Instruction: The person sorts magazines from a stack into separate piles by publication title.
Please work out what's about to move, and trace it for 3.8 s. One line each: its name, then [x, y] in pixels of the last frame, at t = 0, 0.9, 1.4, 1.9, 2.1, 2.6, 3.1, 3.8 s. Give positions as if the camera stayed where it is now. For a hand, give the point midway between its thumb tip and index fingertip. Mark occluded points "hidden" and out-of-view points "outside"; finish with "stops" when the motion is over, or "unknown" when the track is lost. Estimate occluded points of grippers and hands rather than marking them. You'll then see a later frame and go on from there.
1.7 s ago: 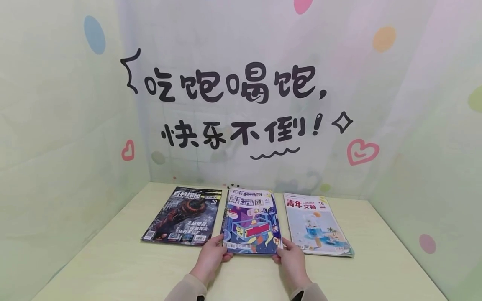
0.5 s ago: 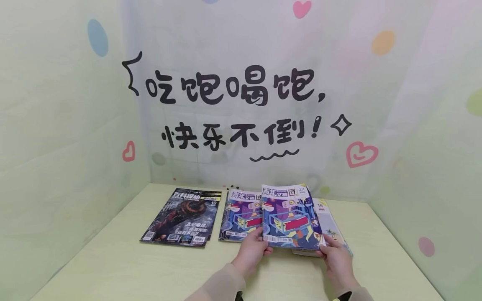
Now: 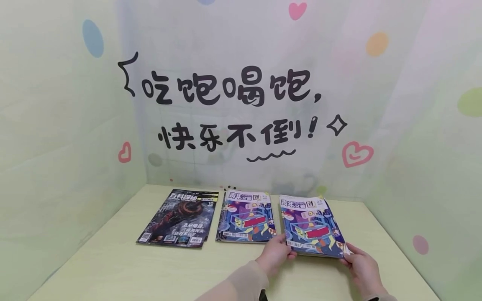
left hand: [278, 241] [283, 251] [283, 249] [251, 234] [236, 230] [215, 230] [215, 233] [215, 234]
right hand: [335, 247] [339, 251] [338, 243] [301, 233] [288, 231] [268, 235] [265, 237] [264, 237]

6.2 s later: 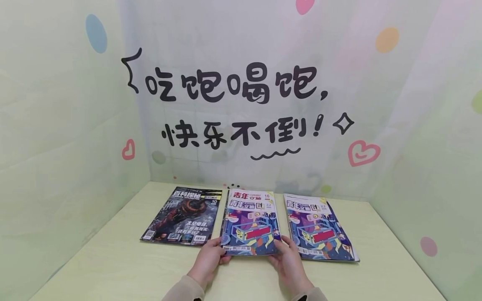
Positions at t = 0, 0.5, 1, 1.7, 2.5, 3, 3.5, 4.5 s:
purple illustrated magazine: [251, 227] [251, 228] [256, 221] [307, 225] [320, 235] stops
white magazine with red title: [251, 195] [251, 195] [251, 195] [251, 195] [251, 195] [251, 195] [251, 195] [250, 220]
left hand: [217, 244] [216, 244] [222, 240] [272, 241] [290, 256] [289, 252] [265, 240] [221, 233]
right hand: [271, 237] [273, 246] [280, 242] [329, 247] [347, 258] [352, 255] [315, 236] [267, 238]

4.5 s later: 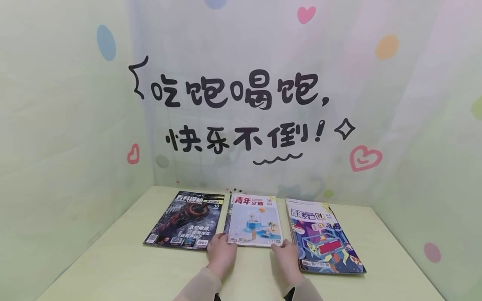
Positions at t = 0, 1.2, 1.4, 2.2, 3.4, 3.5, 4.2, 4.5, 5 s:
white magazine with red title: [255, 220] [254, 219] [253, 221] [253, 233] [253, 229] [253, 228] [277, 228] [297, 232] [321, 240]
left hand: [224, 237] [223, 234] [221, 237] [219, 245] [220, 242] [220, 242] [244, 241] [264, 244] [290, 251]
right hand: [269, 242] [271, 242] [270, 243] [275, 248] [272, 248] [272, 248] [299, 248] [321, 254] [348, 263]

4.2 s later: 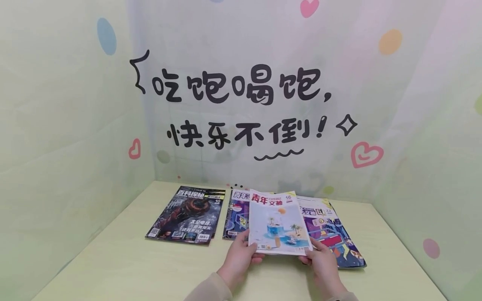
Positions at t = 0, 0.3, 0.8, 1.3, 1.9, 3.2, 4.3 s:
white magazine with red title: [278, 222] [298, 226] [322, 234] [327, 238] stops
purple illustrated magazine: [238, 214] [238, 214] [238, 214] [238, 214] [238, 214] [238, 214] [253, 216]
left hand: [245, 236] [265, 239] [291, 246] [298, 259] [298, 258] [234, 227] [221, 231]
right hand: [300, 243] [321, 249] [348, 258] [352, 266] [353, 263] [279, 231] [269, 236]

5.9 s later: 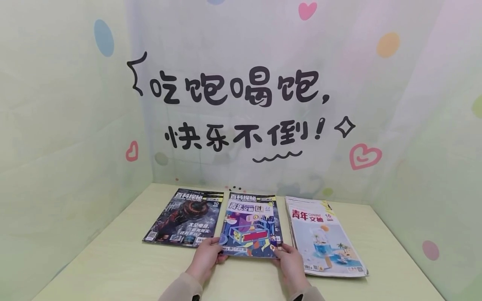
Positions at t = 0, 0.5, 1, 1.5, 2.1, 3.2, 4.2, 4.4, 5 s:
purple illustrated magazine: [249, 228] [250, 230] [251, 225] [268, 224] [300, 230] [327, 244] stops
left hand: [213, 242] [214, 243] [216, 241] [233, 240] [265, 246] [295, 257] unknown
right hand: [270, 245] [269, 250] [272, 245] [291, 245] [325, 253] [354, 267] stops

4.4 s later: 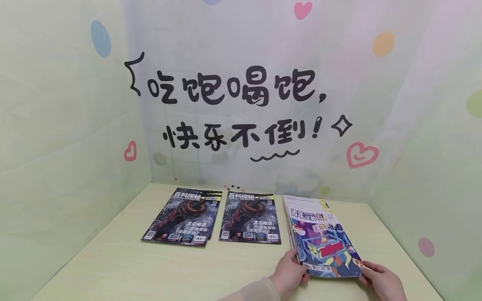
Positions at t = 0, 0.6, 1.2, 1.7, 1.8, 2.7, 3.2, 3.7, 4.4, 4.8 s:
dark science magazine: [250, 217] [250, 217] [250, 217] [250, 217] [250, 217] [243, 218] [240, 217] stops
left hand: [295, 257] [292, 255] [275, 247] [243, 231] [238, 230] [218, 227] [215, 229] [213, 233] [213, 237] [212, 238]
right hand: [352, 264] [355, 261] [343, 242] [303, 231] [294, 230] [264, 234] [264, 237] [266, 238] [271, 236] [272, 240]

